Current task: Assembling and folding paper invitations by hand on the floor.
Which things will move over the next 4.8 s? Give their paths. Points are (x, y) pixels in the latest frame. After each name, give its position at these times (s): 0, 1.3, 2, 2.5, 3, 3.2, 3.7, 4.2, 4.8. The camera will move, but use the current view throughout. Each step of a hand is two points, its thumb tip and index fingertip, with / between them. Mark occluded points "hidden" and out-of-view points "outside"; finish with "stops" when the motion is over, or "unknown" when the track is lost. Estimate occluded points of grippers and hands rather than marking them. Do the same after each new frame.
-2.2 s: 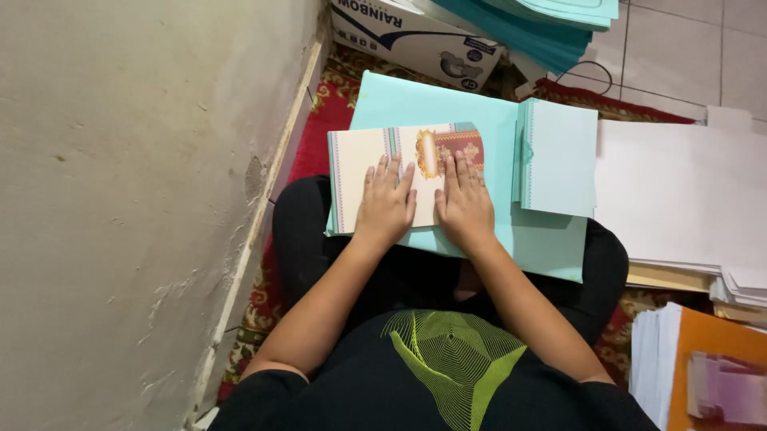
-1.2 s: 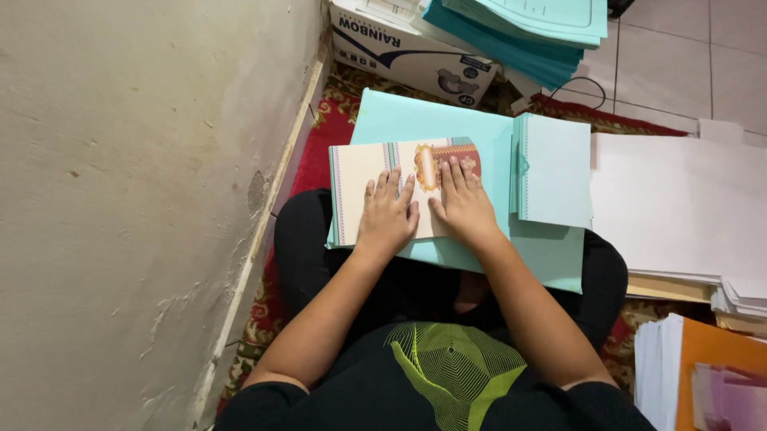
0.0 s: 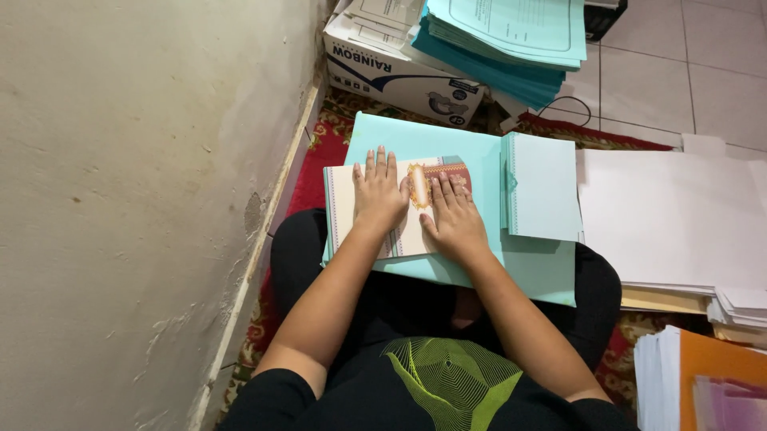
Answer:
left hand: (409, 179)/(391, 155) (410, 180)/(393, 158) (410, 181)/(391, 157) (419, 236)/(411, 206) (412, 187)/(395, 163) (415, 200)/(399, 174) (410, 201)/(399, 175) (416, 222)/(407, 192) (412, 200)/(398, 173)
right hand: (422, 218)/(435, 183) (420, 219)/(436, 185) (417, 199)/(432, 171) (419, 212)/(434, 178) stops

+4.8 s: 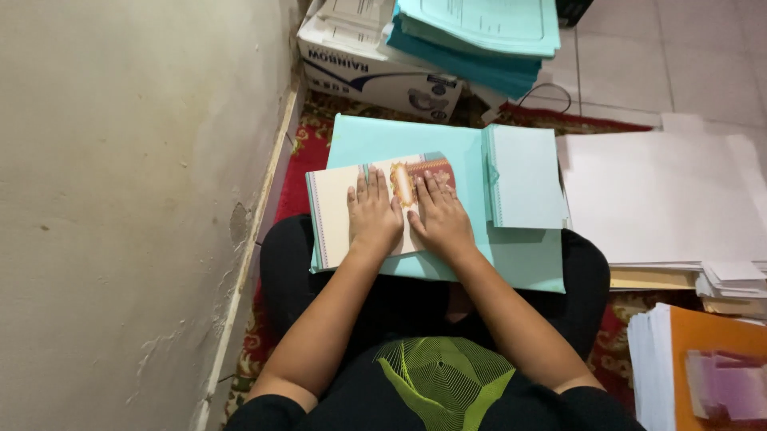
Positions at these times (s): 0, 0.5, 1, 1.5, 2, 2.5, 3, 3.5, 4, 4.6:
teal and cream folding invitation card: (526, 177) (526, 177) (526, 177) (526, 177) (526, 177) (526, 177) (526, 177) (526, 172) (525, 170) (543, 167)
left hand: (397, 199)/(381, 174) (396, 198)/(380, 173) (393, 186)/(372, 162) (399, 216)/(385, 187) (399, 212)/(382, 185) (402, 198)/(381, 172) (406, 219)/(391, 189) (404, 220)/(391, 190) (403, 220)/(391, 190) (397, 219)/(393, 196)
right hand: (409, 214)/(419, 181) (401, 185)/(415, 156) (410, 222)/(419, 186) (402, 207)/(417, 173) (406, 212)/(419, 178) (410, 222)/(421, 186) (427, 223)/(426, 209) (503, 208)/(518, 197) (492, 212)/(513, 203) (573, 195)/(572, 192)

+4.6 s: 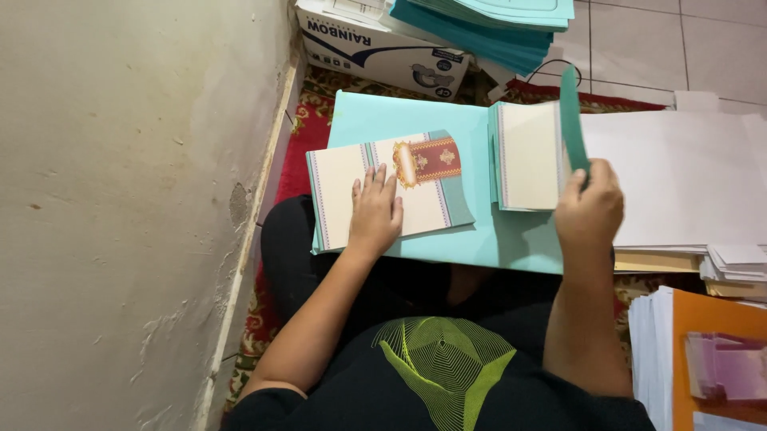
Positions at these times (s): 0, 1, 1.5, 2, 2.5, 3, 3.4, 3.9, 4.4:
teal and cream folding invitation card: (554, 146) (398, 167) (381, 178) (386, 191) stops
left hand: (400, 200)/(396, 176) (366, 188)/(364, 176) (339, 197)/(330, 192) (334, 224)/(312, 183) (329, 223)/(319, 193) (390, 212)/(389, 186) (405, 208)/(392, 183) (409, 210)/(399, 179) (410, 210)/(402, 180)
right hand: (584, 175)/(583, 172) (442, 199)/(439, 174) (443, 210)/(434, 195) (463, 207)/(465, 191) (457, 211)/(463, 172) (453, 211)/(463, 172) (451, 211)/(463, 172) (456, 210)/(454, 171) (414, 197)/(421, 166)

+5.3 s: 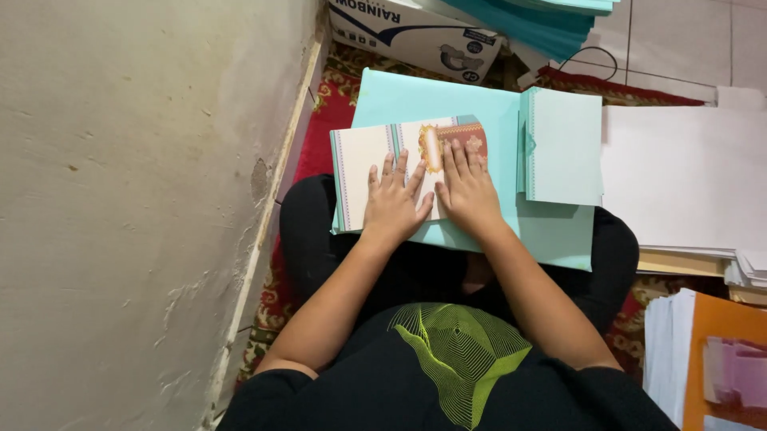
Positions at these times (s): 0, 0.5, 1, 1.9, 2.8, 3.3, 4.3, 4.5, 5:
left hand: (432, 196)/(424, 164) (433, 198)/(423, 166) (434, 199)/(423, 166) (436, 203)/(423, 165) (422, 155)/(397, 128) (434, 214)/(433, 182) (429, 173)/(419, 146) (428, 159)/(413, 131) (424, 176)/(415, 148)
right hand: (436, 184)/(446, 149) (428, 150)/(444, 118) (432, 172)/(445, 139) (429, 159)/(446, 128) (432, 169)/(445, 135) stops

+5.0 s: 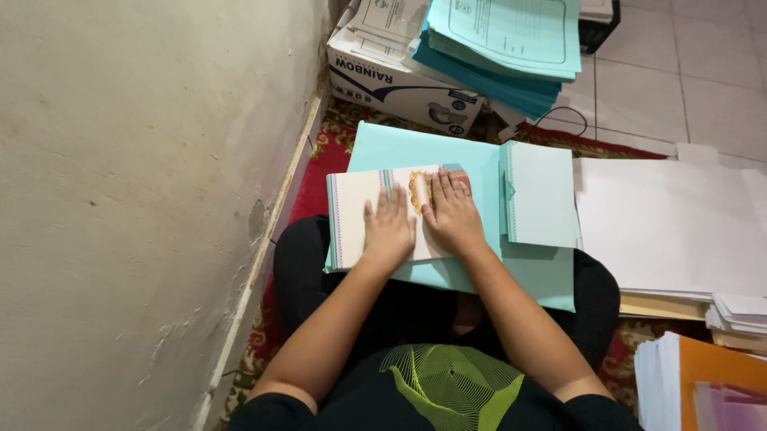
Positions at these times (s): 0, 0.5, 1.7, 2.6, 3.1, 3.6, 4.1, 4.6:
teal and cream folding invitation card: (543, 194) (543, 194) (541, 189) (480, 187) (399, 214) stops
left hand: (413, 217)/(404, 192) (419, 251)/(415, 222) (407, 214)/(402, 194) (370, 206)/(379, 189) (388, 224)/(390, 205) (397, 229)/(397, 208) stops
right hand: (423, 206)/(433, 178) (422, 209)/(432, 180) (510, 212)/(526, 203) (549, 197)/(554, 188) (460, 219)/(461, 209) (452, 214)/(450, 211) (450, 214)/(446, 212) (422, 234)/(453, 194)

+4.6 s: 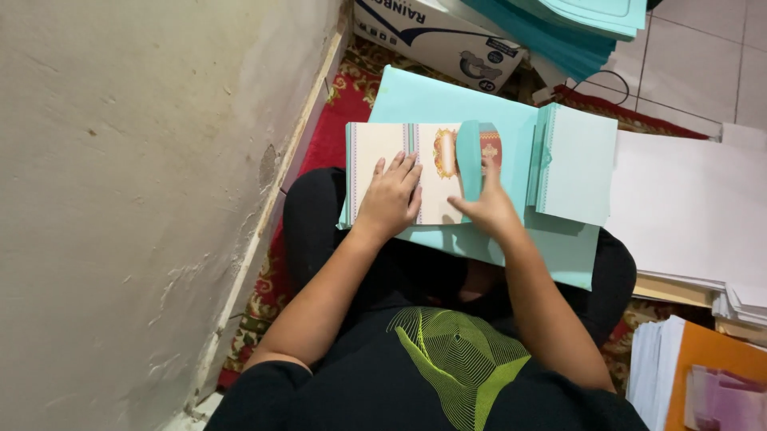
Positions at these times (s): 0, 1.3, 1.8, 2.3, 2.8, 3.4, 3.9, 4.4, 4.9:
left hand: (420, 189)/(422, 165) (429, 192)/(422, 156) (431, 188)/(417, 152) (429, 152)/(413, 122) (432, 154)/(415, 122) (434, 156)/(413, 122) (433, 157)/(414, 124) (438, 190)/(428, 158) (436, 167)/(425, 135)
right hand: (447, 197)/(485, 156) (451, 194)/(475, 160) (448, 174)/(471, 143) (450, 185)/(465, 152) (441, 162)/(460, 131) (439, 162)/(459, 130) (442, 189)/(461, 153) (442, 189)/(462, 152) (437, 161)/(460, 132)

